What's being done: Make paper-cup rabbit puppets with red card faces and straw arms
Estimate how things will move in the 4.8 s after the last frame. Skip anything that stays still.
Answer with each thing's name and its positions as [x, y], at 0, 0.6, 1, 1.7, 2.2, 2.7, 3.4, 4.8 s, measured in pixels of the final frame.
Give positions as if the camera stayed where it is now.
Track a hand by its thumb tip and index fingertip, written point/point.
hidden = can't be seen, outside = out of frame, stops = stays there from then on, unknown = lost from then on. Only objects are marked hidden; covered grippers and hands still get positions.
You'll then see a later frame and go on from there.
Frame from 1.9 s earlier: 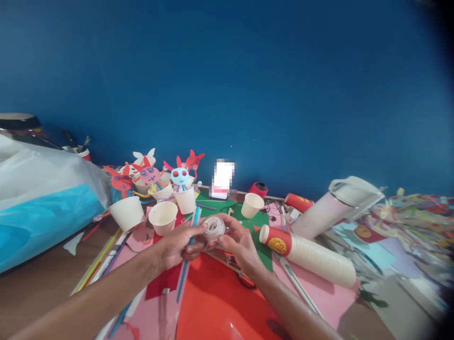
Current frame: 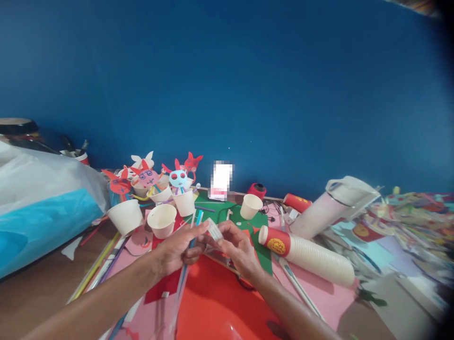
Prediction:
left hand: [209, 221]/[205, 238] [210, 222]/[210, 236] [213, 232]/[209, 235] [209, 225]/[209, 240] [209, 225]/[208, 239] [211, 228]/[208, 240] [213, 228]/[211, 242] [212, 228]/[209, 229]
right hand: [219, 241]/[219, 239] [220, 240]/[215, 240] [220, 239]/[217, 244] [220, 243]/[218, 245] [221, 241]/[219, 246] [224, 240]/[220, 249] [223, 242]/[220, 249] [220, 239]/[219, 237]

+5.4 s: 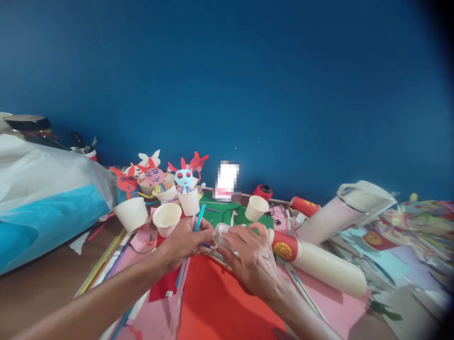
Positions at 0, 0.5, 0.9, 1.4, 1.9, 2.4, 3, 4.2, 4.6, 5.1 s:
left hand: [220, 229]/[212, 234] [213, 231]/[212, 231] [215, 231]/[211, 236] [212, 234]/[211, 234] [210, 235]/[212, 236] [212, 237]/[212, 237] [210, 238]/[213, 236] [217, 234]/[212, 240] [211, 219]/[204, 229] [219, 230]/[211, 235]
right hand: [223, 245]/[222, 242] [221, 247]/[222, 243] [221, 248]/[222, 247] [221, 248]/[223, 248] [223, 248]/[223, 250] [221, 251]/[222, 252] [224, 247]/[224, 249] [222, 250]/[224, 250] [228, 242]/[229, 239] [222, 247]/[223, 242]

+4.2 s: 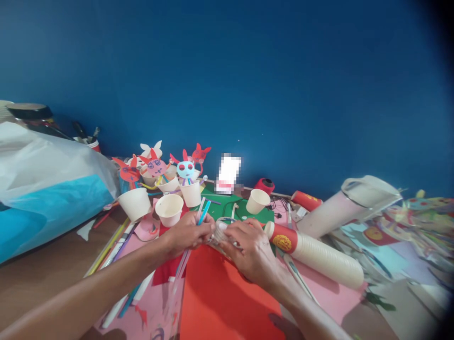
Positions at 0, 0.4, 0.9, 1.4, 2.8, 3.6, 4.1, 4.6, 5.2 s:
clear tape roll: [221, 232] [225, 226] [222, 229] [230, 227] [214, 245] [227, 262] [237, 243] [235, 252] [237, 247]
bunch of blue and pale straws: [192, 241] [189, 233] [191, 238] [192, 234] [194, 236] [192, 236] [192, 250] [195, 251] [198, 244]
left hand: [218, 225]/[213, 231] [212, 211]/[205, 220] [220, 222]/[212, 226] [211, 211]/[210, 214] [210, 220]/[207, 224] [218, 221]/[213, 228] [220, 226]/[220, 241] [224, 231]/[216, 242] [220, 220]/[219, 237]
right hand: [223, 241]/[224, 241] [228, 234]/[229, 231] [223, 238]/[223, 234] [246, 233]/[234, 231] [229, 232]/[217, 227] [225, 234]/[225, 242] [242, 220]/[240, 228] [235, 235]/[233, 244] [237, 230]/[233, 237]

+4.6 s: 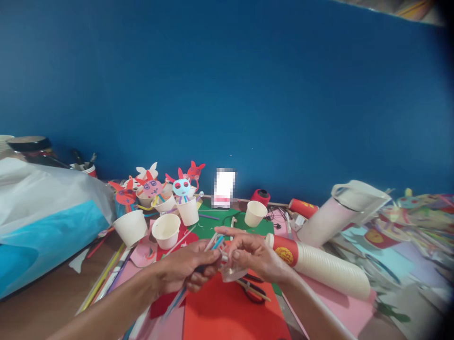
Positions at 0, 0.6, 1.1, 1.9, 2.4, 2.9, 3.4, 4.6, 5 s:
clear tape roll: [233, 271] [235, 266] [225, 266] [226, 268] [225, 268] [238, 271] [238, 267] [233, 267] [236, 274]
left hand: [221, 249]/[215, 262] [217, 238]/[218, 256] [217, 237]/[216, 248] [219, 243]/[219, 257] [217, 242]/[215, 250] [220, 244]/[217, 258] [222, 247]/[220, 260] [220, 242]/[215, 256] [225, 247]/[228, 244]
right hand: [233, 253]/[231, 263] [234, 247]/[230, 255] [225, 254]/[222, 262] [224, 257]/[221, 265] [224, 255]/[221, 264] [230, 234]/[226, 237] [233, 236]/[227, 236] [231, 234]/[226, 233] [230, 239]/[227, 239]

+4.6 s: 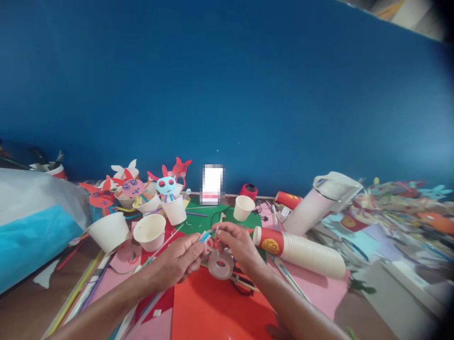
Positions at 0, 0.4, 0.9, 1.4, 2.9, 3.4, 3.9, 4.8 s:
clear tape roll: [221, 264] [224, 271] [217, 276] [219, 274] [206, 272] [212, 275] [210, 274] [206, 265]
bunch of blue and pale straws: [178, 270] [182, 277] [180, 274] [178, 277] [172, 278] [172, 281] [169, 282] [168, 272]
left hand: [206, 241]/[201, 255] [212, 246]/[215, 241] [209, 245]/[215, 237] [211, 245]/[217, 243] [206, 252]/[210, 260] [205, 263]/[206, 278] [205, 263]/[207, 274] [193, 250]/[201, 246]
right hand: [218, 232]/[213, 231] [217, 236]/[214, 237] [208, 244]/[204, 241] [210, 246]/[203, 242] [216, 232]/[207, 244] [208, 245]/[207, 255] [208, 256]/[207, 253] [215, 235]/[203, 238]

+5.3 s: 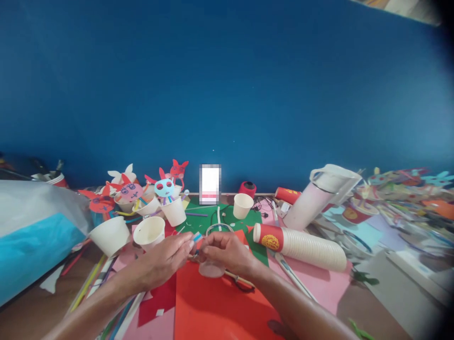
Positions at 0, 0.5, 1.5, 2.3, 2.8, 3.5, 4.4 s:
bunch of blue and pale straws: [163, 269] [162, 270] [164, 279] [166, 268] [166, 267] [167, 265] [162, 264]
left hand: [188, 253]/[198, 245] [190, 251]/[195, 252] [202, 250]/[205, 241] [197, 242]/[201, 245] [197, 243]/[201, 246] [196, 239]/[199, 242] [198, 246]/[202, 250]
right hand: [203, 250]/[203, 253] [204, 244]/[204, 253] [207, 242]/[208, 255] [204, 244]/[202, 242] [202, 257]/[200, 257] [204, 246]/[199, 254] [205, 244]/[206, 257]

